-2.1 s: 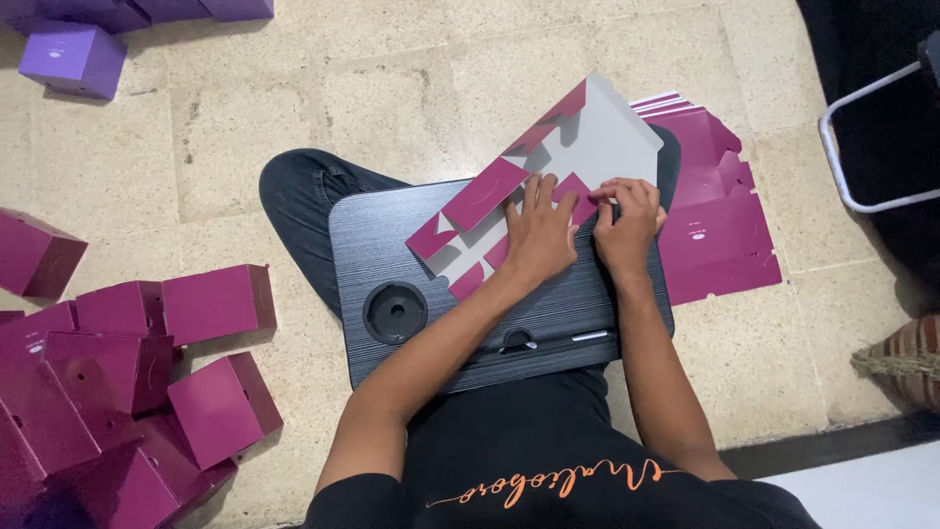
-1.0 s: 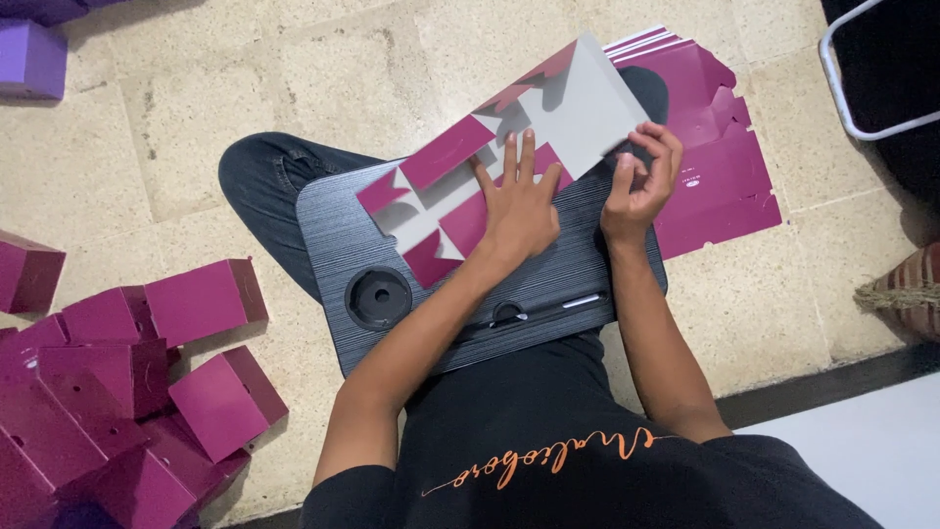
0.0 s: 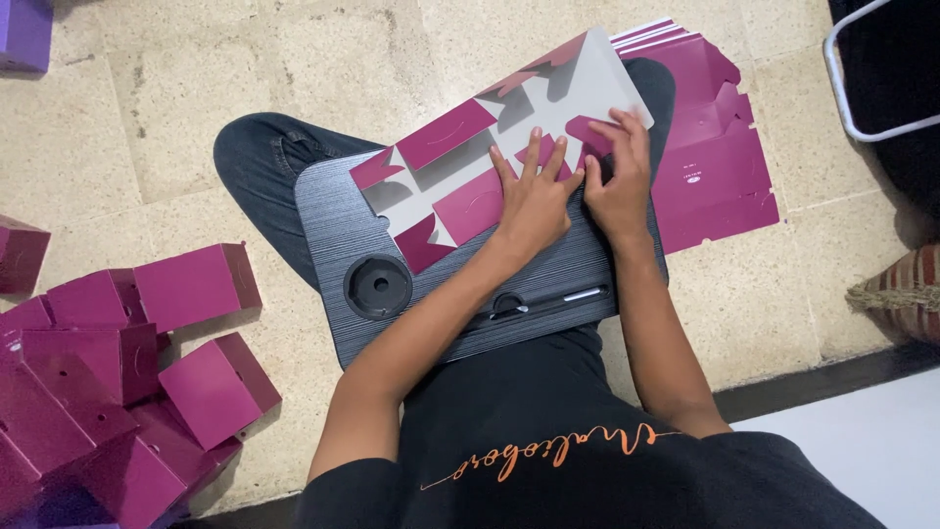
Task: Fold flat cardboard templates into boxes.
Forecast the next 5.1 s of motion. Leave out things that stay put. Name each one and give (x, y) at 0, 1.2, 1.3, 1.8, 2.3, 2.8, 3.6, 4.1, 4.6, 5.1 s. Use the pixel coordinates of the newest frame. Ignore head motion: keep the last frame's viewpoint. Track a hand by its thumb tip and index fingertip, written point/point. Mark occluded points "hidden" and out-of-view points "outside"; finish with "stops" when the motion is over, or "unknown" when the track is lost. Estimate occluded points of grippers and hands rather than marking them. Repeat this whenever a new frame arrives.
magenta cardboard box template: (502, 147) (496, 149) (498, 151) (462, 141) (495, 106) (492, 103) (493, 104) (493, 107) (489, 110) (497, 112)
left hand: (555, 207)/(582, 177) (554, 202)/(578, 179) (555, 201)/(578, 178) (559, 184)/(553, 151) (581, 196)/(624, 152) (553, 206)/(588, 166) (578, 237)/(586, 168) (583, 239)/(596, 181) (581, 242)/(595, 210) (587, 245)/(597, 220)
right hand: (590, 155)/(591, 123) (636, 131)/(646, 109) (642, 128)/(645, 112) (606, 195)/(617, 190) (572, 232)/(586, 234) (570, 239)/(578, 231) (583, 221)/(586, 212) (598, 191)/(603, 191) (622, 163)/(630, 165) (640, 137)/(646, 140)

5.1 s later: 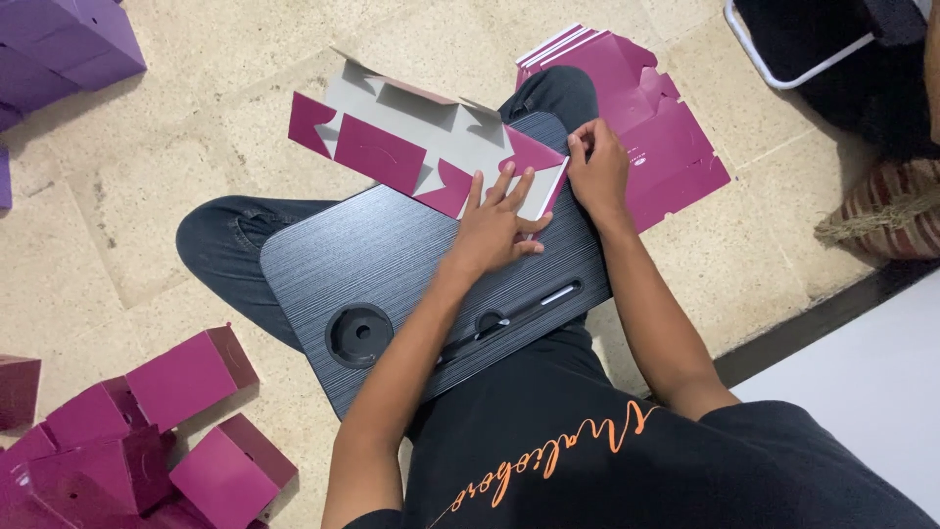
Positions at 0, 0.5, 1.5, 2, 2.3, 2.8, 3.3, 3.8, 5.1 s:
magenta cardboard box template: (433, 147) (413, 157) (416, 154) (416, 156) (424, 157) (420, 178) (421, 174) (432, 174) (475, 161)
left hand: (547, 248)/(551, 223) (547, 216)/(553, 198) (547, 231)/(553, 201) (547, 230)/(553, 200) (553, 239)/(560, 208) (556, 251)/(570, 210) (389, 247)/(332, 219) (393, 230)/(400, 230) (422, 259)/(402, 221)
right hand: (570, 138)/(576, 139) (549, 152)/(565, 132) (537, 153)/(552, 132) (542, 129)/(561, 134) (540, 117)/(564, 126) (530, 134)/(556, 121) (489, 252)/(493, 213) (504, 207)/(493, 202) (504, 208)/(510, 211)

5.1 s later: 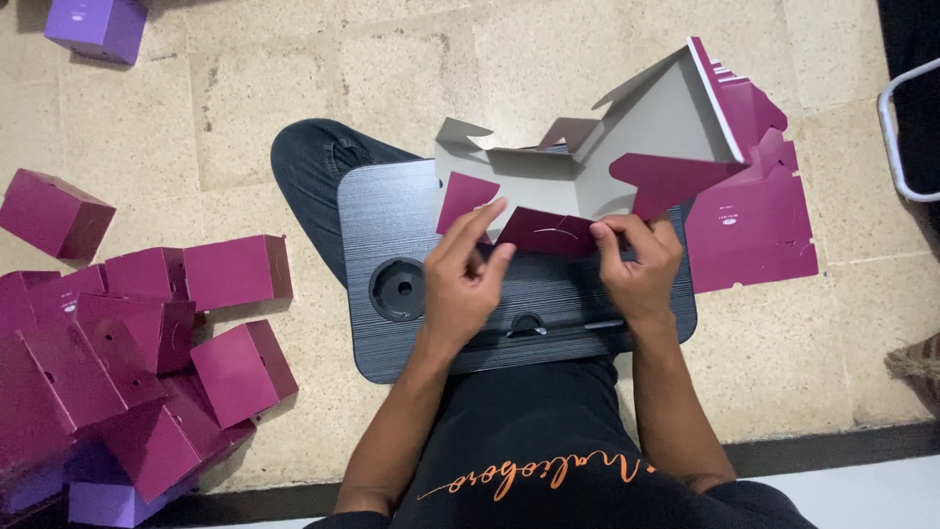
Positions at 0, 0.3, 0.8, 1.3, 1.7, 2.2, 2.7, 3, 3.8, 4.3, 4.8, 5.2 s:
magenta cardboard box template: (587, 169) (584, 178) (586, 187) (571, 190) (569, 190) (571, 184) (556, 187) (521, 205) (527, 199) (507, 195) stops
left hand: (504, 246)/(501, 203) (463, 221)/(436, 174) (497, 233)/(476, 224) (517, 241)/(506, 206) (523, 261)/(535, 226) (548, 286)/(568, 252) (586, 299)/(602, 244) (560, 272)/(574, 217) (522, 234)/(530, 237) (558, 250)/(562, 242) stops
right hand: (594, 224)/(598, 228) (601, 225)/(605, 236) (601, 228)/(605, 240) (584, 246)/(586, 258) (580, 250)/(581, 261) (599, 225)/(596, 222) (585, 232)/(600, 185) (597, 217)/(577, 187) (597, 167)/(588, 155) (592, 263)/(602, 262) (603, 239)/(619, 241) (604, 235)/(620, 236)

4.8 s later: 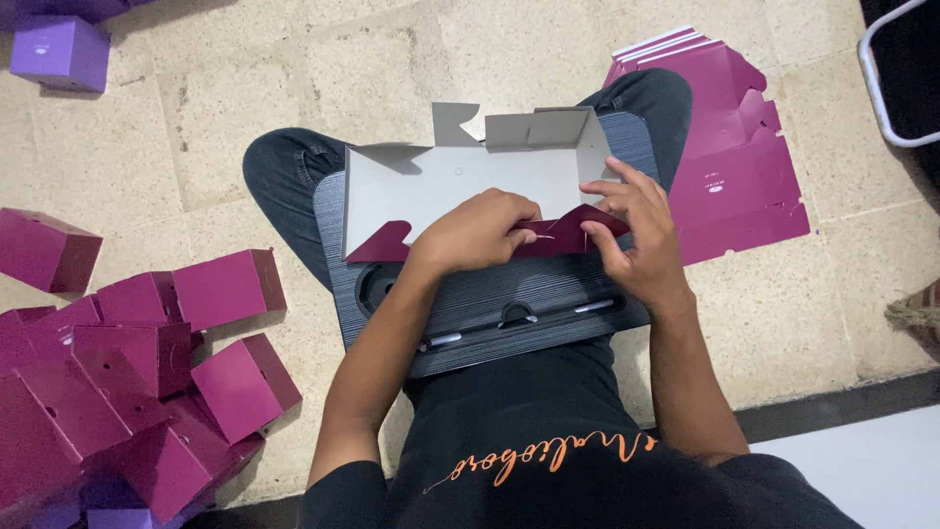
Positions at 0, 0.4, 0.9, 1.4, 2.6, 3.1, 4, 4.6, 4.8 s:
magenta cardboard box template: (482, 184) (480, 186) (481, 185) (475, 209) (459, 205) (468, 186) (524, 181) (516, 198) (525, 208)
left hand: (532, 233)/(539, 233) (534, 237)/(538, 234) (541, 236)/(546, 230) (556, 254)/(555, 226) (533, 203)/(534, 125) (450, 233)/(413, 186) (513, 257)/(519, 217) (494, 251)/(470, 199) (476, 256)/(476, 206)
right hand: (579, 220)/(596, 221) (579, 217)/(595, 216) (572, 218)/(581, 214) (566, 239)/(559, 207) (546, 254)/(529, 254) (562, 228)/(553, 218) (535, 249)/(524, 242) (592, 233)/(591, 235) (600, 187)/(610, 160)

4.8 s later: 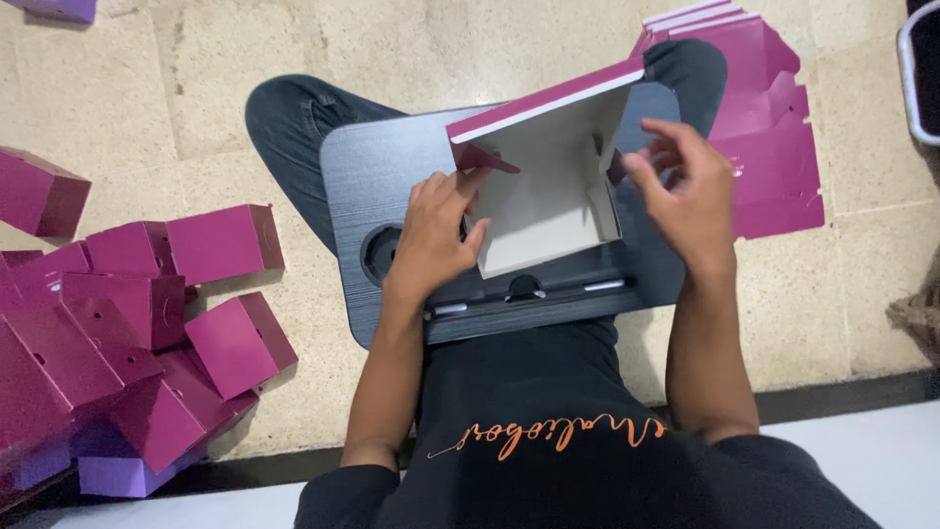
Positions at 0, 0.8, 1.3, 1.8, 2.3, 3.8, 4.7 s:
magenta cardboard box template: (543, 176) (552, 192) (549, 193) (554, 197) (554, 195) (569, 158) (560, 161)
left hand: (487, 224)/(492, 170) (492, 226)/(494, 186) (491, 223)/(497, 187) (498, 223)/(499, 190) (505, 226)/(492, 198) (535, 202)/(524, 163) (517, 199)/(519, 151)
right hand: (626, 159)/(639, 129) (628, 163)/(624, 169) (602, 168)/(610, 153) (565, 196)/(600, 158) (563, 208)/(613, 147) (631, 176)/(632, 161) (624, 207)/(614, 179)

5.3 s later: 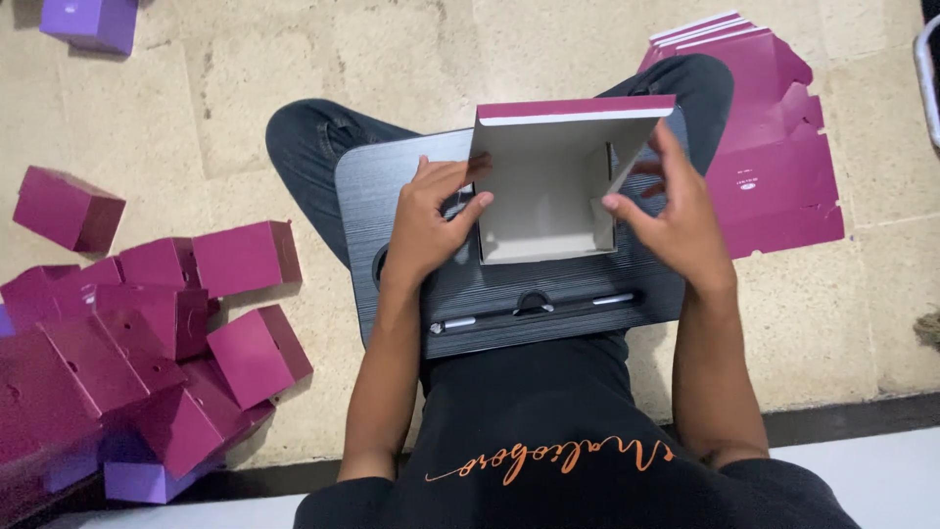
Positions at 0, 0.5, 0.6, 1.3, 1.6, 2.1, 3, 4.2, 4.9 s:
magenta cardboard box template: (555, 179) (527, 170) (522, 172) (523, 192) (523, 192) (527, 197) (527, 197) (528, 180) (526, 186)
left hand: (494, 196)/(493, 171) (442, 178)/(450, 199) (454, 175)/(458, 150) (457, 178)/(454, 130) (449, 181)/(454, 139) (450, 181)/(459, 141) (459, 190)/(455, 144) (482, 217)/(463, 153) (477, 200)/(478, 192)
right hand: (604, 199)/(652, 114) (600, 154)/(616, 107) (597, 159)/(616, 127) (598, 172)/(602, 127) (604, 171)/(603, 133) (606, 170)/(604, 131) (605, 175)/(608, 129) (580, 209)/(589, 157) (581, 202)/(583, 189)

